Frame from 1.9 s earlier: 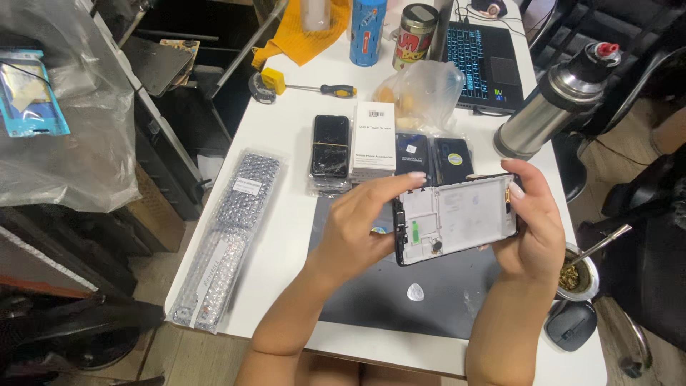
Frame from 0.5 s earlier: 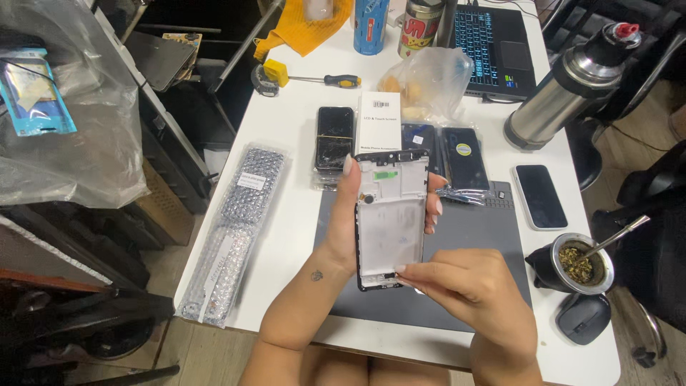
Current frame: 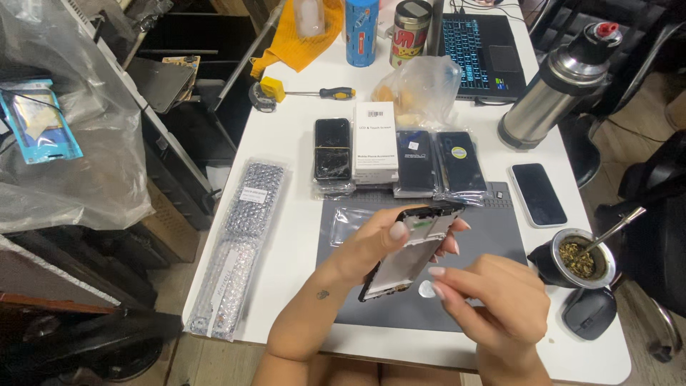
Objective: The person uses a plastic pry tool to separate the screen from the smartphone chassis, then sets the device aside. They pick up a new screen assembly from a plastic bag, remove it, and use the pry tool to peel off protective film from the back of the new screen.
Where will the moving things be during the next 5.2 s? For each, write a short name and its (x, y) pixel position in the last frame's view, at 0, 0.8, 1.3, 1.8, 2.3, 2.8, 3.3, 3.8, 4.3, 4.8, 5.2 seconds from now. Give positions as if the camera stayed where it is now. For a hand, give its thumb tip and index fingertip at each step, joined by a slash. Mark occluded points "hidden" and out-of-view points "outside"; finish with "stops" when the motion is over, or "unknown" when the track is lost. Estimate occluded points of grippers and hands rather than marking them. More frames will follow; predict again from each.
phone screen assembly with black frame and silver back: (411, 251) (436, 280) (432, 278) (441, 309) (409, 356) outside outside outside outside outside outside
small gray pick-shaped pry tool: (428, 288) (428, 288) (428, 288) (434, 300) (438, 309) (448, 385) outside outside outside outside outside
left hand: (406, 228)/(460, 227) (412, 303)/(470, 282) (406, 304)/(465, 273) (419, 349)/(477, 295) outside/(435, 328) outside/(435, 383) outside outside outside outside outside
right hand: (436, 279)/(439, 271) (476, 295)/(478, 284) (515, 289)/(523, 303) (436, 295)/(439, 286) (437, 297)/(443, 296) outside/(467, 370) outside outside outside outside outside

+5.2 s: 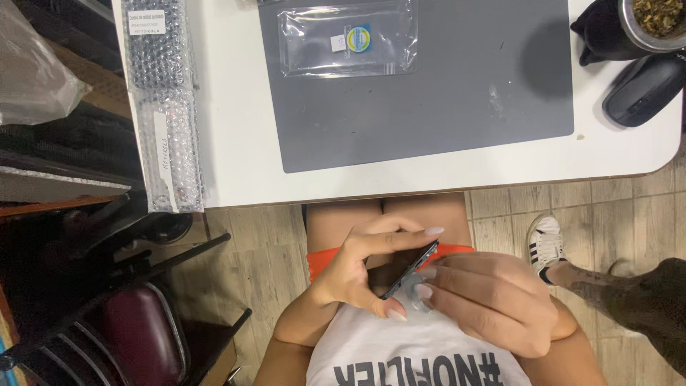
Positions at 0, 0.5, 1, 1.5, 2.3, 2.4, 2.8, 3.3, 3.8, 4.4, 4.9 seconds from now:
phone screen assembly with black frame and silver back: (403, 269) (400, 256) (394, 245) (383, 252) (370, 279) (372, 278) (385, 291) (387, 292) (383, 288) (387, 280) (388, 276)
small gray pick-shaped pry tool: (417, 291) (418, 266) (425, 236) (435, 211) (468, 275) (470, 269) (465, 285) (443, 274) (438, 268) (433, 254) (431, 253)
left hand: (400, 317)/(432, 235) (398, 299)/(430, 224) (395, 285)/(420, 213) (367, 308)/(412, 222) (331, 298)/(422, 257) (327, 257)/(419, 248) (362, 230)/(403, 251) (359, 243)/(400, 249) (379, 250)/(397, 246) (397, 257)/(402, 242) (397, 250)/(403, 237)
right hand: (451, 314)/(431, 289) (458, 289)/(430, 266) (445, 239)/(436, 236) (462, 207)/(441, 215) (472, 273)/(475, 269) (474, 274)/(468, 273) (461, 288)/(459, 300) (445, 278)/(449, 289) (436, 273)/(440, 276) (424, 258)/(410, 245) (426, 260)/(434, 262)

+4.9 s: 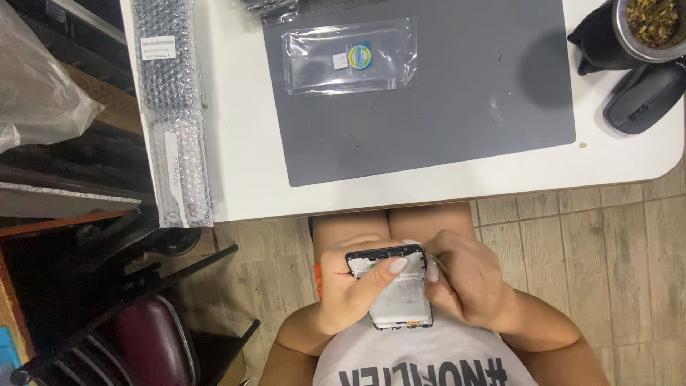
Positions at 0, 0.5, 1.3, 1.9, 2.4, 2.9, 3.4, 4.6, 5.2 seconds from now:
phone screen assembly with black frame and silver back: (394, 286) (391, 280) (388, 282) (376, 277) (361, 264) (359, 265) (358, 263) (383, 286) (386, 289)
small gray pick-shaped pry tool: (437, 264) (427, 266) (417, 250) (407, 261) (396, 263) (417, 270) (414, 272) (426, 241) (434, 267)
left hand: (403, 260)/(409, 247) (395, 250)/(403, 240) (389, 249)/(396, 247) (374, 244)/(382, 246) (352, 230)/(350, 256) (341, 229)/(338, 254) (342, 227)/(337, 256) (382, 252)/(398, 241) (386, 264)/(397, 249)
right hand: (432, 271)/(441, 272) (422, 271)/(439, 277) (413, 259)/(426, 257) (405, 264)/(429, 280) (396, 267)/(416, 277) (415, 275)/(424, 285) (414, 272)/(414, 282) (428, 243)/(423, 243) (431, 269)/(425, 274)

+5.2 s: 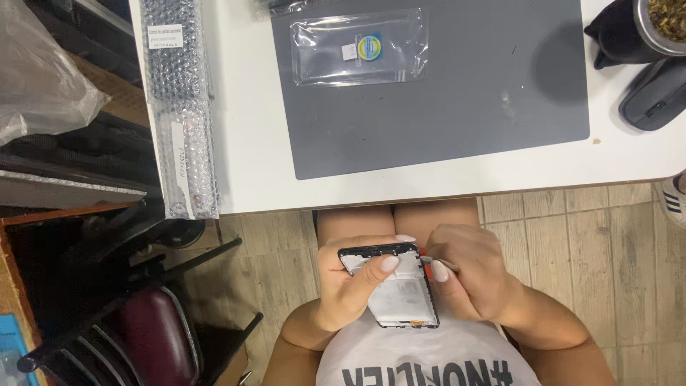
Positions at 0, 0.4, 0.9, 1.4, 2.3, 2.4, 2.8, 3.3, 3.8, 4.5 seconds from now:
phone screen assembly with black frame and silver back: (392, 284) (396, 281) (397, 285) (392, 288) (363, 230) (359, 227) (356, 257) (368, 255) (365, 250) (346, 227)
small gray pick-shaped pry tool: (442, 263) (438, 247) (444, 262) (464, 269) (460, 249) (452, 252) (451, 267) (484, 281) (486, 270) (445, 256)
left hand: (393, 258)/(404, 243) (401, 256)/(411, 242) (406, 266)/(412, 250) (396, 270)/(405, 252) (307, 208)/(316, 193) (294, 211)/(307, 190) (395, 259)/(391, 234) (401, 267)/(396, 230) (387, 260)/(385, 225) (372, 229)/(353, 192)
right hand: (439, 264)/(433, 270) (437, 248)/(434, 255) (445, 267)/(440, 270) (462, 270)/(446, 280) (454, 250)/(450, 275) (450, 256)/(447, 276) (447, 276)/(419, 264) (482, 288)/(459, 292) (482, 272)/(458, 286) (445, 256)/(428, 257)

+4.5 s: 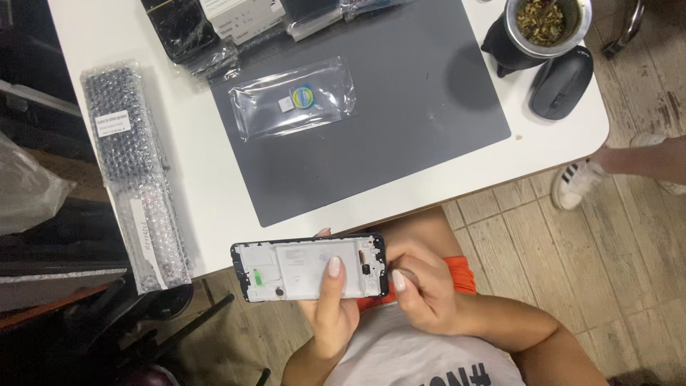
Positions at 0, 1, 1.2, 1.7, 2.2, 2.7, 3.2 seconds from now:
phone screen assembly with black frame and silver back: (311, 268) (293, 248) (293, 246) (291, 264) (287, 275) stops
small gray pick-shaped pry tool: (403, 276) (391, 248) (388, 243) (385, 248) (384, 270) (381, 283) (409, 287)
left hand: (334, 265)/(312, 232) (312, 240)/(292, 212) (310, 238)/(292, 212) (315, 255)/(290, 225) (309, 268)/(285, 237) (305, 270)/(279, 237) (306, 274)/(287, 238)
right hand: (399, 276)/(391, 280) (388, 244)/(384, 265) (383, 241)/(382, 265) (381, 246)/(395, 264) (375, 270)/(386, 279) (372, 285)/(387, 290) (402, 290)/(397, 296)

